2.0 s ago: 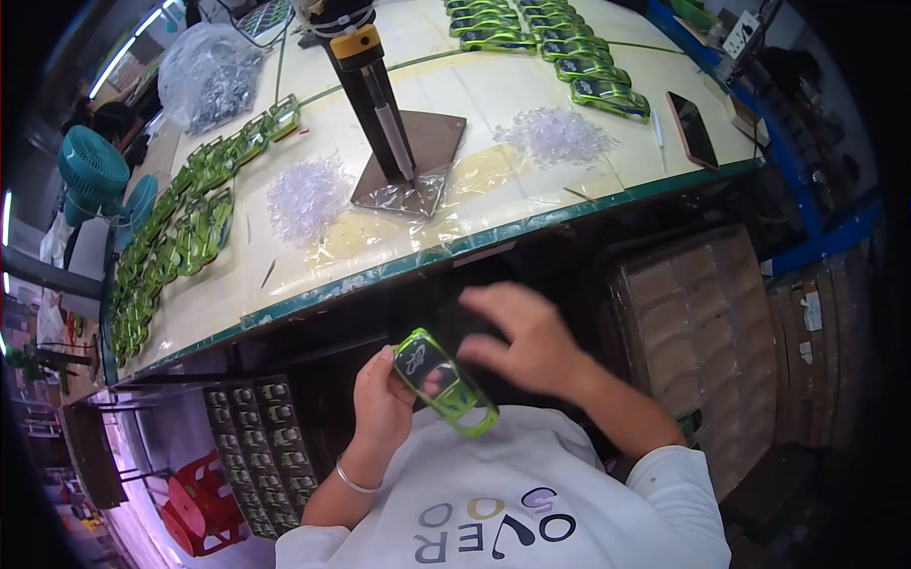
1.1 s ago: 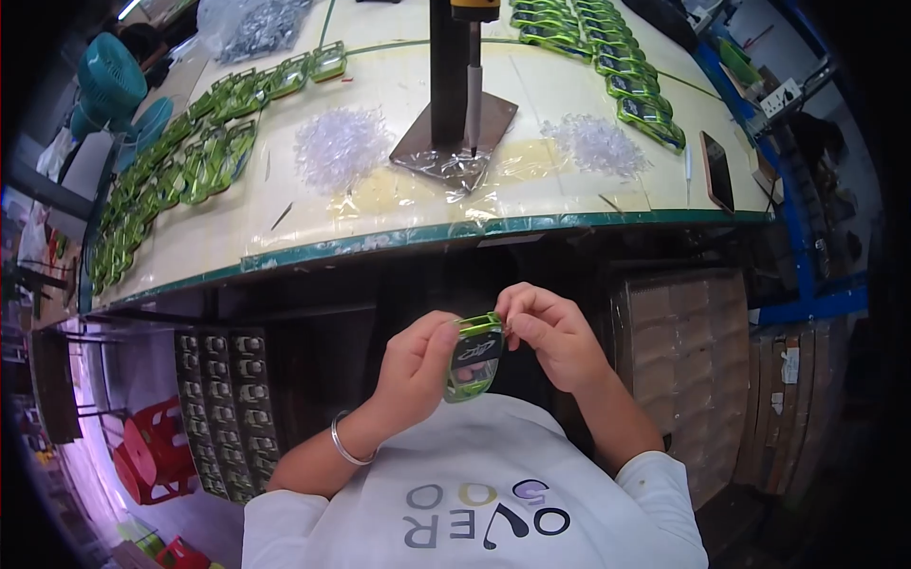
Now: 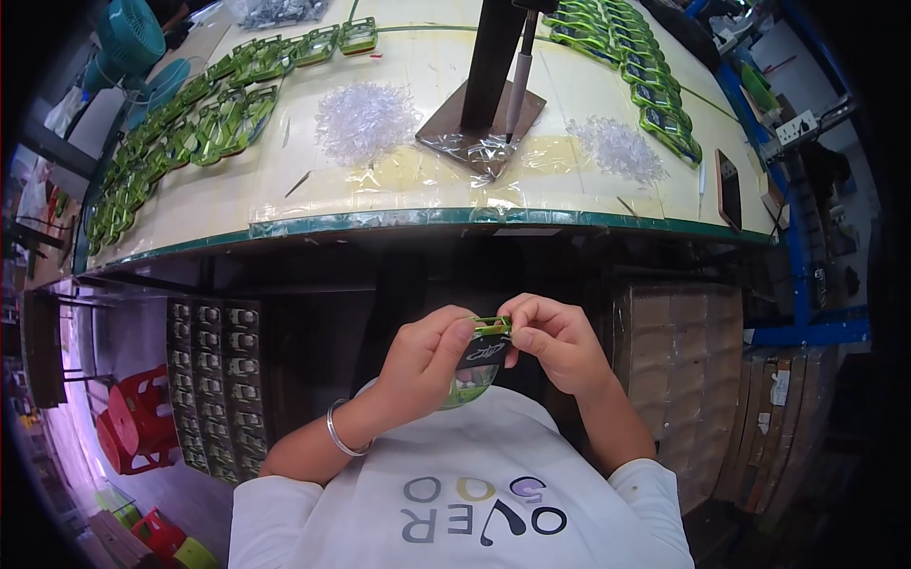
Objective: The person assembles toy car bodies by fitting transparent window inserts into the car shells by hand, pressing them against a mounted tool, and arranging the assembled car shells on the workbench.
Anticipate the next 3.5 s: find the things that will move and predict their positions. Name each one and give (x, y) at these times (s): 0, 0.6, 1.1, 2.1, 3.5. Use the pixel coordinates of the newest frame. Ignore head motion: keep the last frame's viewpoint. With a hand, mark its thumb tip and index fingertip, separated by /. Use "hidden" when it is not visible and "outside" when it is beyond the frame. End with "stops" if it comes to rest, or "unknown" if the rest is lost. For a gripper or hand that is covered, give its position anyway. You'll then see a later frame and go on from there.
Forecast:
green toy car shell: (480, 358) (482, 351) (484, 355) (484, 326) (546, 205)
left hand: (469, 322)/(480, 332) (467, 327)/(478, 327) (470, 329)/(484, 334) (458, 306)/(478, 304) (533, 227)/(512, 143)
right hand: (518, 335)/(514, 334) (528, 319)/(517, 326) (522, 326)/(518, 309) (455, 375)/(496, 295) (587, 163)/(513, 146)

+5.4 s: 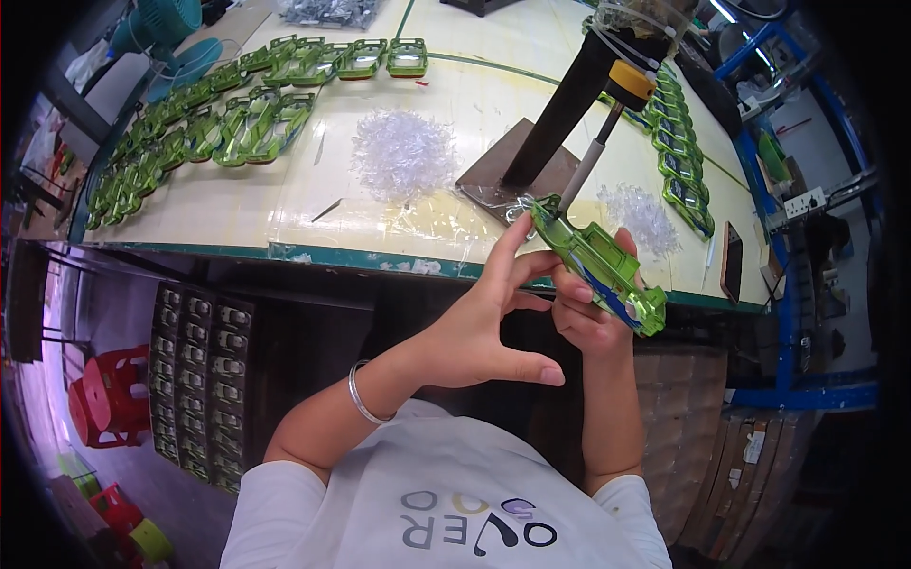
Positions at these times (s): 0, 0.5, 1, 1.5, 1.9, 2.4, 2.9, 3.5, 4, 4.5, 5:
green toy car shell: (594, 265) (601, 266) (592, 273) (654, 178) (623, 128) stops
green toy car shell: (407, 57) (407, 57) (407, 57) (407, 57) (407, 57) (405, 57) (378, 256) (482, 365) (493, 379) (477, 406) (627, 393)
right hand: (620, 233)/(567, 235) (623, 235)/(570, 238) (616, 241)/(562, 243) (662, 171)/(649, 159) (623, 142)/(636, 125) (610, 280)/(617, 269) (466, 305)/(433, 288) (509, 333)/(457, 345) (509, 363)/(468, 360) (496, 383)/(457, 382) (666, 396)/(609, 348)

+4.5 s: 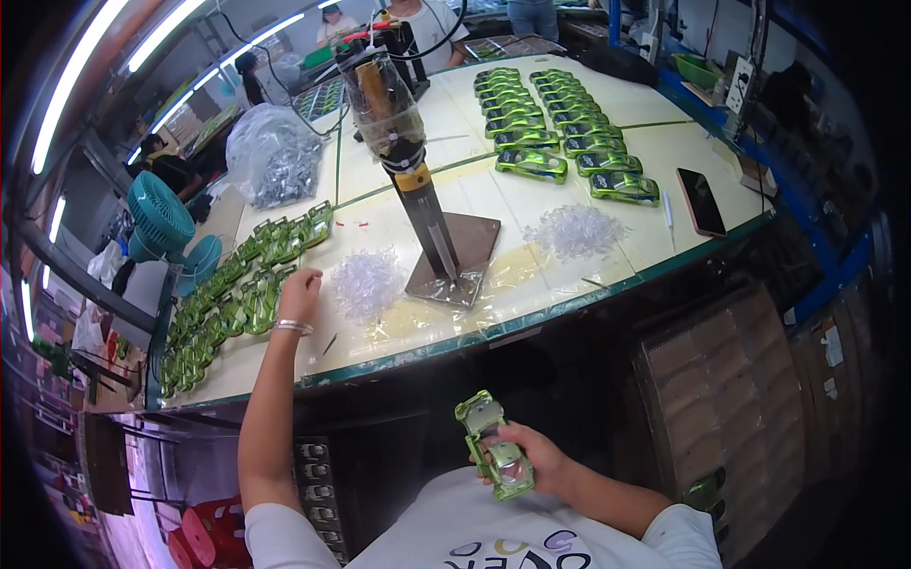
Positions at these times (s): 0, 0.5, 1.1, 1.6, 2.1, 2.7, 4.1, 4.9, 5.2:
green toy car shell: (494, 445) (563, 382) (595, 405) (526, 403) (496, 413) (500, 407) (450, 401) (452, 412) (460, 421)
left hand: (319, 281)/(320, 279) (320, 329)/(319, 331) (317, 338)/(316, 338) (387, 393)/(386, 380) (480, 439)/(472, 417) (493, 446)/(484, 411) (408, 379)/(442, 380) (416, 389)/(449, 394) (427, 393)/(458, 400)
right hand: (504, 422)/(476, 432) (612, 370)/(536, 355) (644, 449)/(556, 370) (528, 449)/(519, 368) (503, 440)/(494, 393) (502, 439)/(501, 388) (542, 230)/(540, 214) (561, 215)/(560, 213) (572, 229)/(564, 226)

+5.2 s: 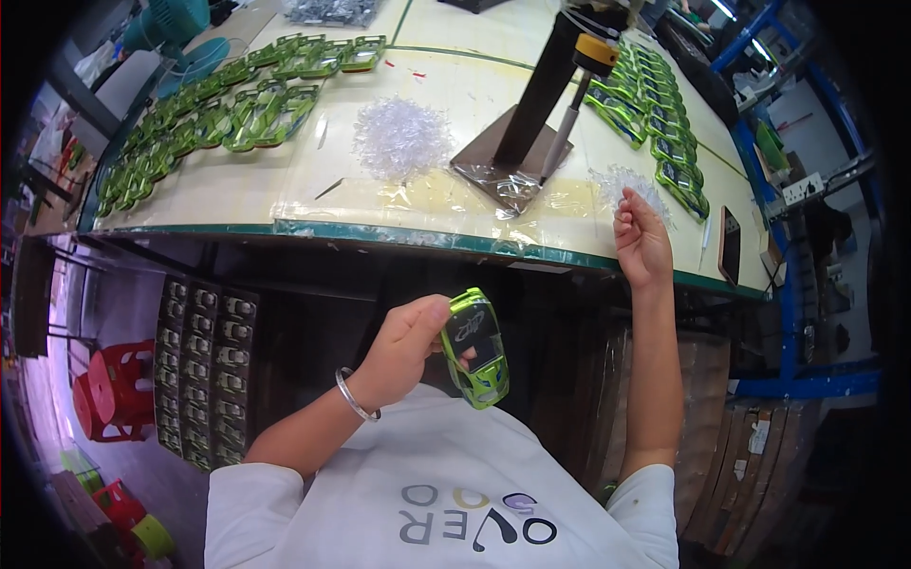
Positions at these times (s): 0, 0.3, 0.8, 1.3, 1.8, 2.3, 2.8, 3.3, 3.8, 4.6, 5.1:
green toy car shell: (475, 349) (484, 361) (480, 365) (481, 367) (500, 374) (504, 375) (491, 376) (491, 336) (507, 372) (572, 247) (582, 248)
left hand: (440, 298)/(468, 318) (468, 309)/(484, 339) (471, 322)/(486, 346) (474, 345)/(482, 358) (493, 369)/(496, 373) (497, 370)/(501, 372) (485, 361)/(496, 363) (478, 326)/(496, 324) (475, 392)/(509, 298) (560, 271)/(538, 182) (572, 266)/(545, 184)
right hand: (636, 198)/(628, 191) (626, 207)/(624, 204) (611, 219)/(608, 215) (566, 329)/(567, 314) (532, 363)/(536, 344) (537, 367)/(543, 347) (516, 365)/(524, 342) (461, 373)/(481, 327) (496, 404)/(529, 328) (610, 210)/(541, 186) (620, 212)/(553, 187)

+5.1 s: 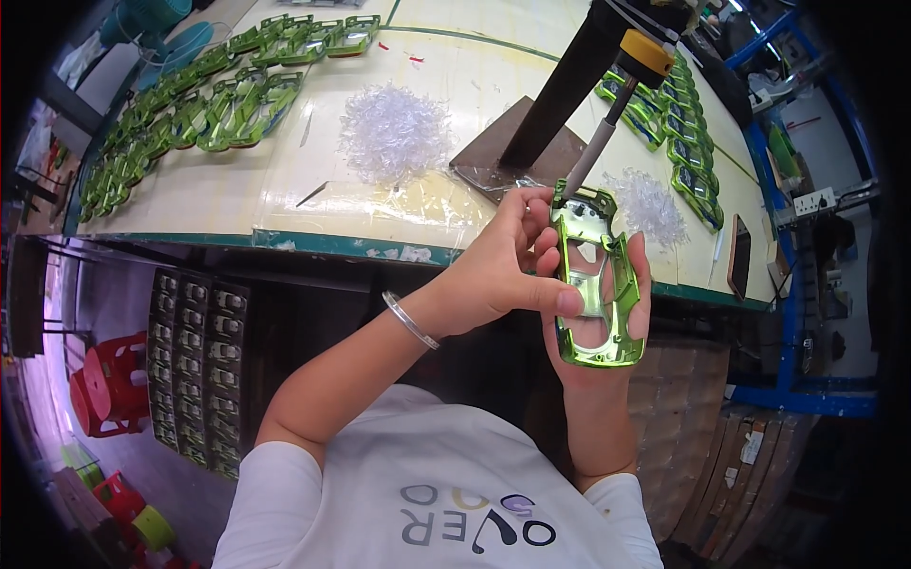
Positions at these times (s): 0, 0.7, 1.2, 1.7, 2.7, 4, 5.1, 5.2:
green toy car shell: (595, 277) (601, 273) (591, 260) (609, 259) (619, 268) (628, 95) stops
left hand: (585, 306)/(557, 196) (597, 306)/(558, 206) (578, 338)/(524, 207) (589, 351)/(534, 203) (441, 281)/(427, 229) (328, 169)/(326, 168) (351, 164)/(347, 167) (352, 165)/(347, 168)
right hand: (640, 237)/(568, 205) (653, 252)/(581, 229) (622, 225)/(576, 233) (632, 219)/(577, 221) (647, 249)/(603, 236) (689, 275)/(700, 262) (612, 492)/(606, 490) (616, 494)/(608, 490)

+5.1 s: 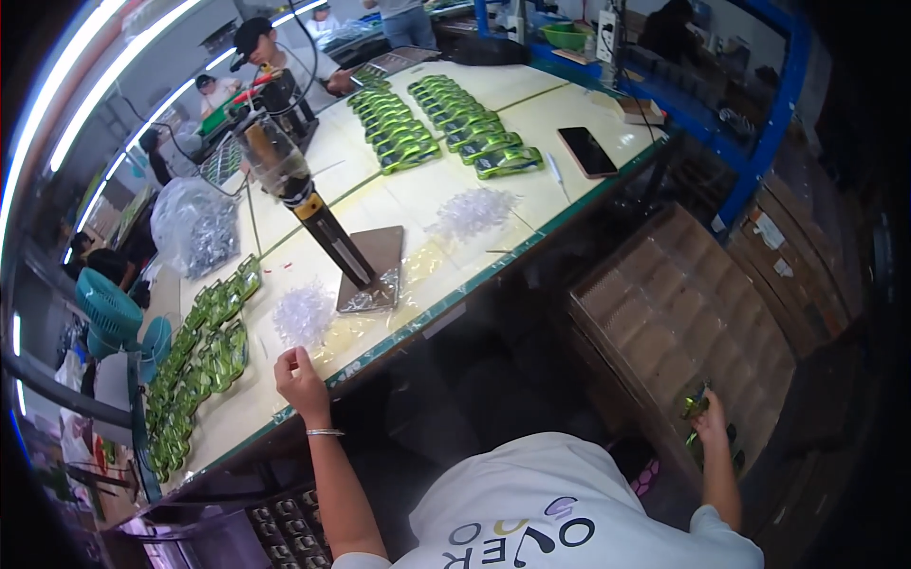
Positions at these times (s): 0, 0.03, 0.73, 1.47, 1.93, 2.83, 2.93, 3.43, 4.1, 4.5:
green toy car shell: (693, 404) (697, 400) (423, 180) (400, 179) stops
left hand: (296, 350)/(297, 354) (297, 351)/(297, 354) (303, 357)/(303, 362) (304, 364)/(304, 368) (303, 351)/(304, 355) (307, 348)/(306, 353) (314, 340)/(314, 346) (320, 349)/(321, 357) (343, 355)/(338, 359) (350, 369)/(341, 359)
right hand: (703, 390)/(700, 394) (707, 389)/(700, 393) (442, 188)/(426, 169) (460, 462)/(431, 458) (436, 530)/(400, 523) (443, 483)/(445, 484) (457, 460)/(459, 454) (451, 433)/(450, 427) (448, 393)/(448, 388) (464, 403)/(465, 399)

